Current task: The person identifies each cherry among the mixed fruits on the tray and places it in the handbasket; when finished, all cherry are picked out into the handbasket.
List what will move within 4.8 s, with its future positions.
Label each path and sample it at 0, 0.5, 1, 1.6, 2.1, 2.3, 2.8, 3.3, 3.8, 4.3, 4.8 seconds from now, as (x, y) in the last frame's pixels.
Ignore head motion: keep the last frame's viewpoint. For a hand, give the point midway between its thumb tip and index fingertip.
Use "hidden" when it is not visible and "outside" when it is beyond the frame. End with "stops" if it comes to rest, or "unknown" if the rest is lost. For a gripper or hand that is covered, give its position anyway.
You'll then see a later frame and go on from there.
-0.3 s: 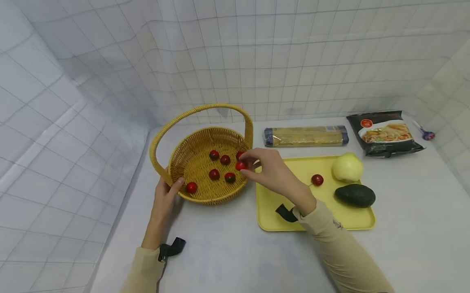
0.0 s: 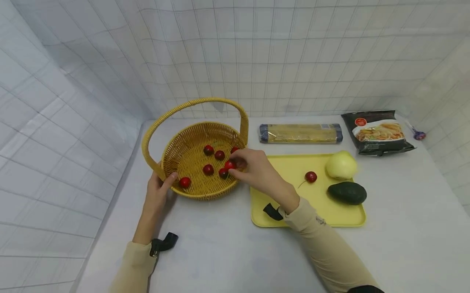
bright red cherry: (230, 165) (194, 178) stops
dark red cherry with stem: (311, 177) (311, 177) (311, 177) (311, 177) (311, 177) (311, 177) (311, 177) (305, 179) (303, 178) (294, 174) (277, 164)
right hand: (221, 167) (219, 164) (217, 168) (246, 170) (285, 166) (292, 165) (299, 171) (294, 180) (292, 181) (283, 176) (264, 167)

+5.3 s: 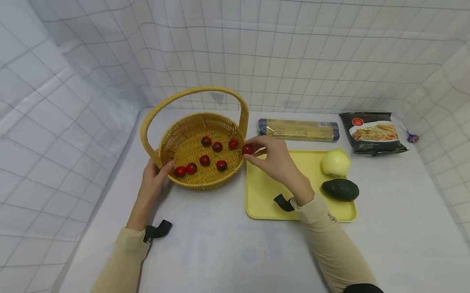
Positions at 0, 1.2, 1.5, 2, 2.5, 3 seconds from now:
dark red cherry with stem: (248, 150) (223, 153) stops
right hand: (237, 152) (218, 150) (233, 152) (272, 159) (307, 160) (321, 163)

